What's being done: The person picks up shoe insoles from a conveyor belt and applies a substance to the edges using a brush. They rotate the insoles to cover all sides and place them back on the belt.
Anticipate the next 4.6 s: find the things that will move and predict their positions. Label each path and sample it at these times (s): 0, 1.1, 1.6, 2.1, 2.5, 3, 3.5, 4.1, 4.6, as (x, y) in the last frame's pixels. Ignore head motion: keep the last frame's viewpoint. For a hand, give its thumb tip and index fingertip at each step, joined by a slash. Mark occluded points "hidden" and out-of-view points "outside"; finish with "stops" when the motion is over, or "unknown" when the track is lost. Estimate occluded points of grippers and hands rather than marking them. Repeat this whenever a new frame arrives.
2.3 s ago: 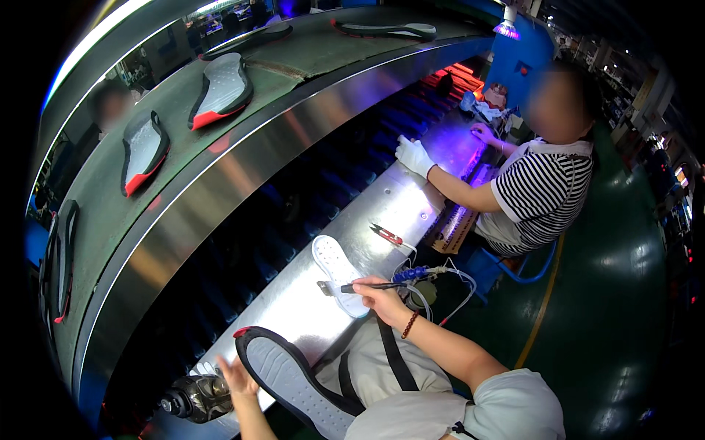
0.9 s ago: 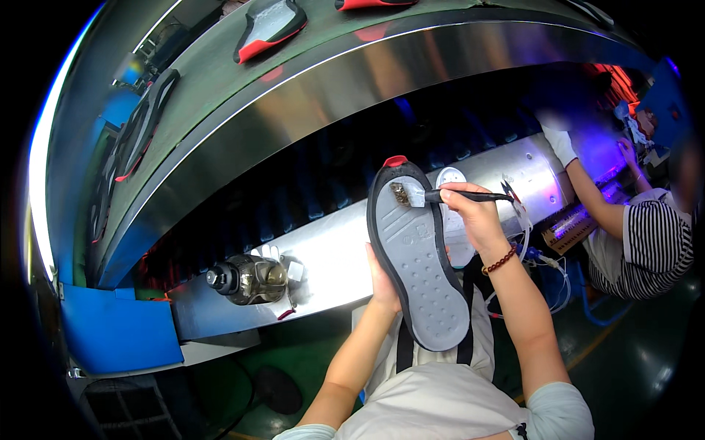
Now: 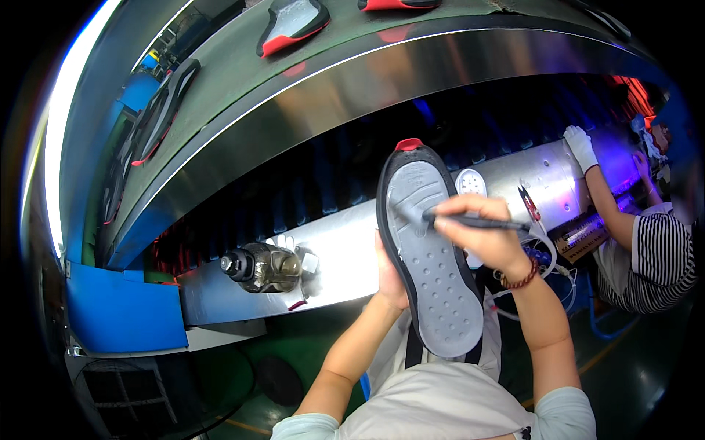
gray shoe sole with black rim and red tip: (430, 251) (355, 200) (351, 197) (380, 162) (442, 213) (431, 259) (418, 253) (398, 254) (378, 252)
black-handled glue brush with tube: (457, 220) (480, 255) (484, 277) (459, 289) (481, 286) (497, 302) (498, 295) (462, 254) (465, 303)
left hand: (376, 230)/(438, 218) (291, 216)/(347, 157) (279, 216)/(343, 153) (333, 248)/(371, 215) (364, 242)/(404, 227) (377, 244)/(412, 240) (343, 237)/(379, 233) (342, 224)/(407, 207) (312, 234)/(366, 204)
right hand: (443, 226)/(440, 213) (470, 269)/(464, 256) (477, 295)/(470, 281) (457, 306)/(449, 292) (471, 304)/(464, 291) (486, 309)/(474, 304) (492, 306)/(483, 301) (452, 264)/(446, 251) (450, 309)/(443, 299)

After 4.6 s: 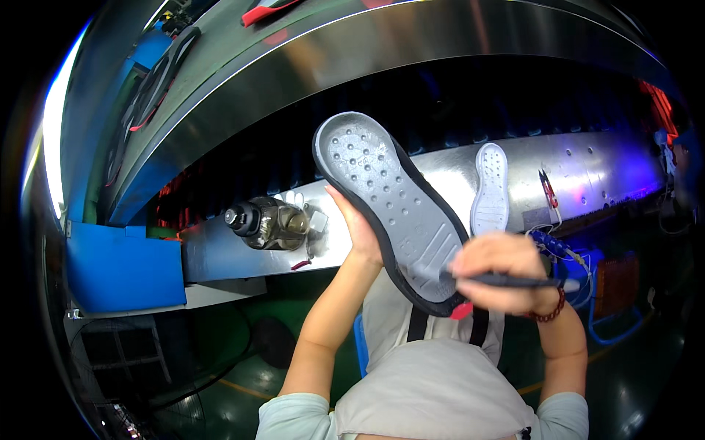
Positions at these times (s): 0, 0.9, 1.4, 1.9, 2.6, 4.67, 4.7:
gray shoe sole with black rim and red tip: (394, 214) (361, 167) (393, 114) (411, 120) (471, 219) (397, 213) (395, 218)
black-handled glue brush with tube: (485, 279) (496, 262) (479, 267) (480, 241) (504, 288) (538, 197) (538, 203)
left hand: (326, 188)/(386, 163) (261, 163)/(343, 105) (335, 206)/(388, 160) (338, 194)/(390, 156) (423, 202)/(449, 212) (360, 224)/(398, 218) (355, 229)/(392, 221)
right hand: (468, 283)/(463, 272) (497, 277)/(494, 261) (466, 272)/(469, 257) (472, 260)/(469, 241) (495, 298)/(483, 295) (532, 204)/(526, 193) (538, 199)/(533, 189)

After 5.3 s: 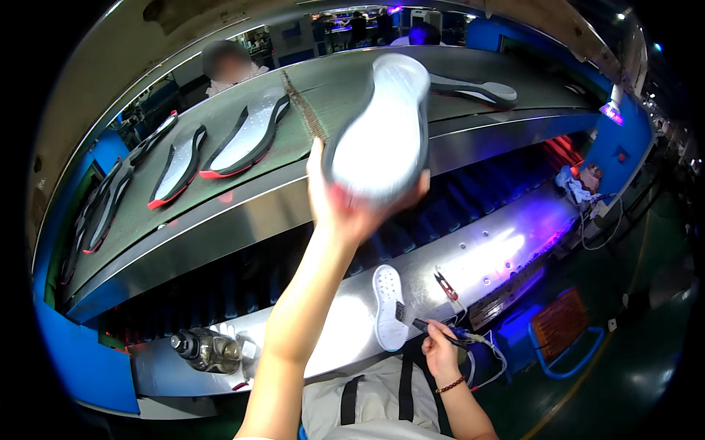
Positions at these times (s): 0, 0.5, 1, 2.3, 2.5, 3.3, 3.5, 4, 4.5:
gray shoe sole with black rim and red tip: (380, 130) (375, 92) (375, 92) (375, 92) (375, 92) (375, 92) (375, 92) (375, 92) hidden
gray shoe sole with black rim and red tip: (471, 90) (471, 90) (471, 90) (383, 326) (330, 345) (339, 346) (342, 344) (309, 343) (326, 345)
black-handled glue brush with tube: (430, 328) (421, 338) (396, 341) (426, 334) (413, 328) (358, 303) (350, 290) (366, 380) (348, 326)
left hand: (320, 142)/(384, 129) (473, 154)/(464, 109) (491, 128)/(478, 87) (331, 304)/(402, 317) (300, 333)/(340, 333) (299, 339)/(339, 326) (301, 338)/(340, 325) (272, 337)/(311, 326) (283, 334)/(337, 324)
right hand: (431, 325)/(429, 321) (418, 338)/(415, 333) (396, 338)/(390, 334) (413, 334)/(412, 328) (412, 329)/(413, 322) (356, 303)/(353, 294) (343, 292)/(343, 285) (359, 389)/(354, 382) (337, 336)/(333, 325)

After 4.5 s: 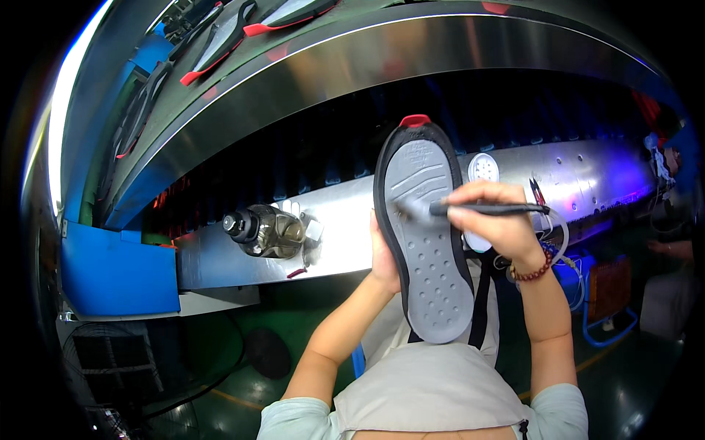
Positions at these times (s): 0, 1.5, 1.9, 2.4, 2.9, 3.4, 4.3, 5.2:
gray shoe sole with black rim and red tip: (424, 231) (372, 162) (442, 156) (456, 225) (438, 236) (421, 229) (389, 213) (352, 169)
black-handled glue brush with tube: (468, 209) (484, 248) (474, 284) (482, 271) (496, 252) (507, 262) (458, 318) (477, 287)
left hand: (373, 211)/(439, 207) (291, 168)/(361, 124) (365, 217)/(412, 197) (402, 225)/(435, 214) (389, 216)/(424, 216) (342, 205)/(386, 207) (334, 193)/(389, 174) (278, 170)/(338, 129)
right hand: (452, 219)/(448, 205) (489, 259)/(484, 244) (471, 295)/(462, 284) (480, 288)/(470, 282) (489, 267)/(482, 259) (502, 276)/(496, 267) (449, 311)/(445, 304) (471, 300)/(463, 287)

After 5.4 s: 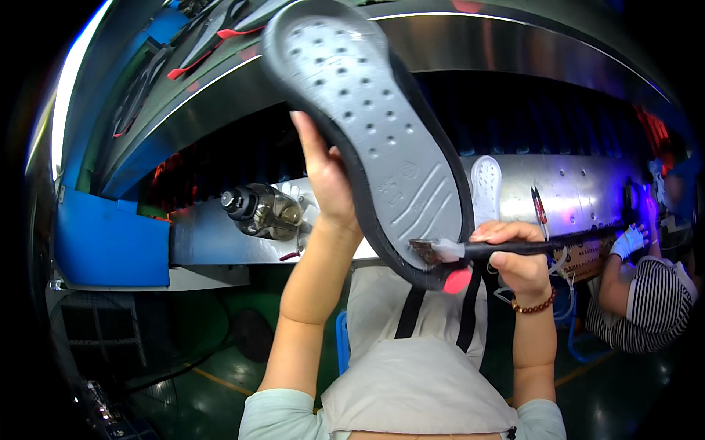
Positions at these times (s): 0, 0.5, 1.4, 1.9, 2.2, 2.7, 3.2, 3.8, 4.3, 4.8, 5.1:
gray shoe sole with black rim and red tip: (374, 148) (400, 122) (450, 169) (445, 246) (433, 247) (419, 240) (422, 240) (443, 217) (422, 210) (382, 219) (392, 216)
black-handled glue brush with tube: (485, 250) (429, 296) (454, 289) (481, 299) (486, 300) (495, 290) (529, 265) (466, 247) (448, 240) (510, 215) (503, 213)
left hand: (278, 130)/(356, 90) (335, 203)/(383, 174) (360, 179)/(405, 178) (402, 223)/(421, 237) (390, 231)/(408, 242) (352, 239)/(376, 239) (333, 261)/(372, 234) (370, 227)/(403, 227) (387, 218)/(422, 220) (349, 229)/(379, 224) (354, 225)/(385, 224)
right hand: (491, 264)/(490, 245) (422, 303)/(422, 287) (452, 300)/(446, 289) (481, 302)/(467, 300) (494, 295)/(477, 298) (503, 293)/(488, 297) (520, 271)/(518, 263) (468, 257)/(460, 242) (438, 234)/(445, 217) (531, 212)/(517, 206) (499, 199)/(484, 198)

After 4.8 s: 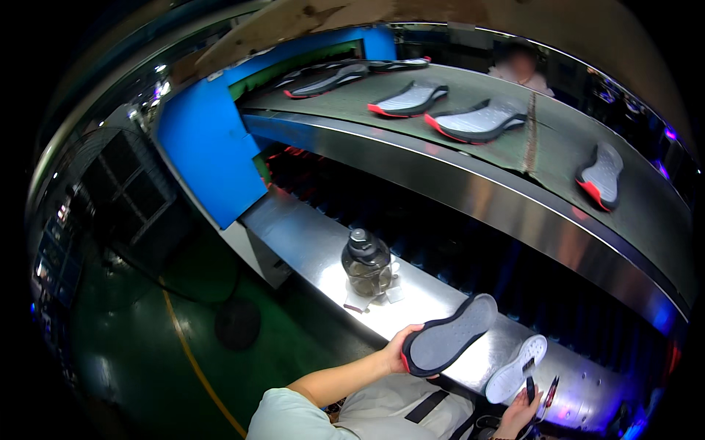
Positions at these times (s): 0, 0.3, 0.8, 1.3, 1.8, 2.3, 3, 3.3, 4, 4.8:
gray shoe sole with black rim and red tip: (449, 335) (459, 338) (451, 337) (466, 341) (479, 346) (459, 347) (476, 356) (482, 356) (481, 359) (555, 394)
black-handled glue brush with tube: (530, 387) (526, 383) (512, 381) stops
left hand: (423, 326)/(444, 337) (428, 326)/(448, 340) (416, 328)/(443, 339) (426, 323)/(450, 334) (441, 326)/(466, 341) (423, 337)/(450, 346) (423, 365)/(426, 367) (379, 352)/(385, 352) (434, 338)/(438, 348) (430, 199)/(445, 198)
right hand: (545, 393)/(538, 384) (530, 371)/(519, 365) (508, 397)/(503, 389) (491, 391)/(487, 382) (470, 386)/(464, 380) (453, 377)/(437, 373) (485, 388)/(469, 367) (488, 389)/(475, 371) (493, 393)/(475, 378) outside/(544, 421)

